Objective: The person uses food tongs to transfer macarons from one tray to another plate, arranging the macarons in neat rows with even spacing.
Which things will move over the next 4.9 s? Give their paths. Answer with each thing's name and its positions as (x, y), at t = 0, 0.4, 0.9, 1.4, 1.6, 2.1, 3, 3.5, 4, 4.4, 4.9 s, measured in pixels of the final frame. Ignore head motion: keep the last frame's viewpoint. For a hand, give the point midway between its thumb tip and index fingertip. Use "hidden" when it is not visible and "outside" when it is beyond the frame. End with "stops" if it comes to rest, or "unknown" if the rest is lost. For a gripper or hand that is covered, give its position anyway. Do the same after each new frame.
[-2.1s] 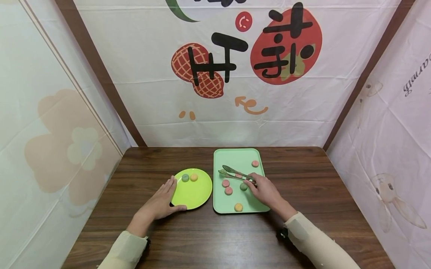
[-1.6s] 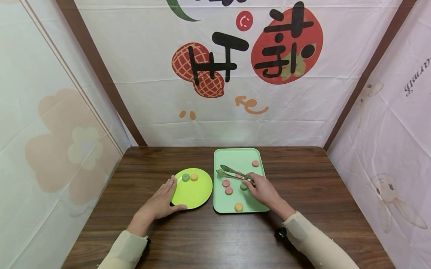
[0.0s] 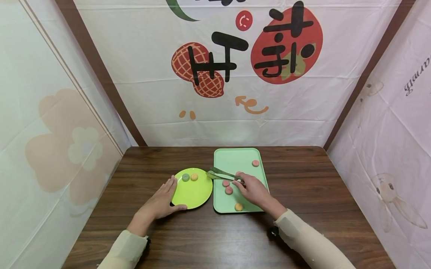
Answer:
metal food tongs: (226, 176) (221, 176) (219, 178) (218, 178) (217, 178) (216, 179) (217, 180) (217, 180) (217, 180) (220, 179) (229, 175)
green macaron: (211, 173) (206, 175) (205, 176) (203, 177) stops
right hand: (225, 182) (221, 183) (218, 183) (216, 184) (215, 184) (214, 184) (214, 184) (215, 184) (215, 184) (219, 183) (228, 179)

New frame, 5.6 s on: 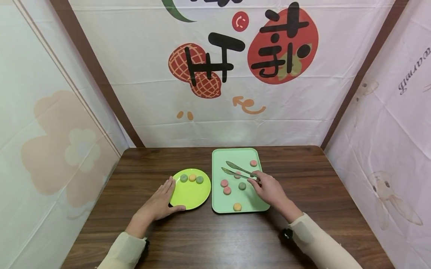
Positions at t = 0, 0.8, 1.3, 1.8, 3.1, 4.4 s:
metal food tongs: (241, 172) (249, 176) (251, 177) (252, 178) (250, 177) (240, 176)
pink macaron: (237, 175) (237, 175) (237, 175) (238, 175) (236, 174) (225, 172)
right hand: (240, 178) (248, 183) (250, 183) (250, 183) (249, 184) (238, 182)

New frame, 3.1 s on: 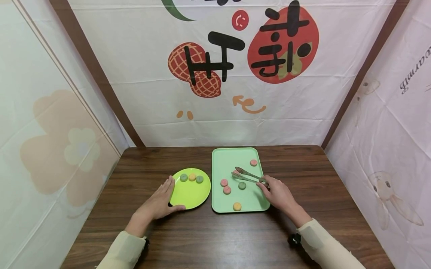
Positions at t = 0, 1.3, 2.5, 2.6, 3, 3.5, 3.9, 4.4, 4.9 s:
metal food tongs: (250, 177) (240, 175) (223, 182) (222, 182) (217, 182) (211, 183) (206, 183) (201, 183) (198, 185)
pink macaron: (236, 173) (225, 172) (207, 178) (206, 178) (201, 179) (194, 180) (190, 181) (186, 182) (183, 184)
right hand: (249, 184) (238, 182) (222, 187) (221, 187) (216, 189) (210, 189) (206, 188) (201, 187) (198, 188)

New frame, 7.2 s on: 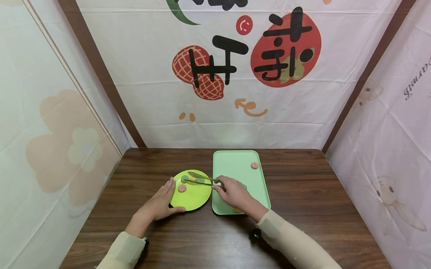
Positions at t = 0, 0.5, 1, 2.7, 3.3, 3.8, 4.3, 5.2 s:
metal food tongs: (205, 180) (214, 178) (224, 177) (238, 184) (241, 183) (241, 184) (241, 182) (235, 181)
right hand: (204, 185) (214, 184) (223, 182) (237, 189) (240, 189) (241, 189) (239, 188) (234, 187)

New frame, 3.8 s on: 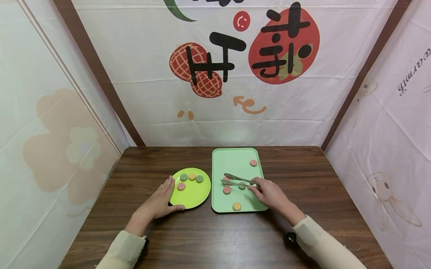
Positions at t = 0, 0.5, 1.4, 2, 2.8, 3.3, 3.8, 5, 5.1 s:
metal food tongs: (240, 182) (240, 180) (234, 179) (230, 178) (222, 181) (215, 181) (212, 183) (206, 184) (206, 184)
pink macaron: (226, 180) (224, 178) (219, 176) (214, 176) (206, 178) (199, 179) (196, 181) (192, 183) (192, 183)
right hand: (240, 187) (239, 186) (233, 185) (229, 185) (220, 186) (215, 187) (211, 187) (206, 187) (206, 187)

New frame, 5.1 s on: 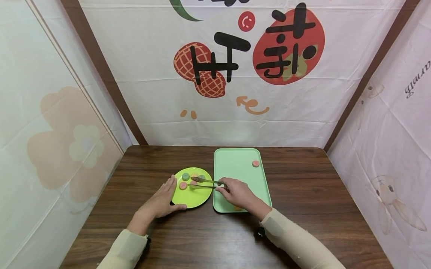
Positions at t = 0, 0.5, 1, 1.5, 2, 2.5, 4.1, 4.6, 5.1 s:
metal food tongs: (209, 184) (208, 185) (208, 185) (208, 185) (209, 183) (215, 181) (241, 175) (248, 174) (256, 173)
right hand: (208, 187) (207, 188) (207, 188) (207, 188) (209, 187) (215, 185) (240, 182) (247, 180) (255, 178)

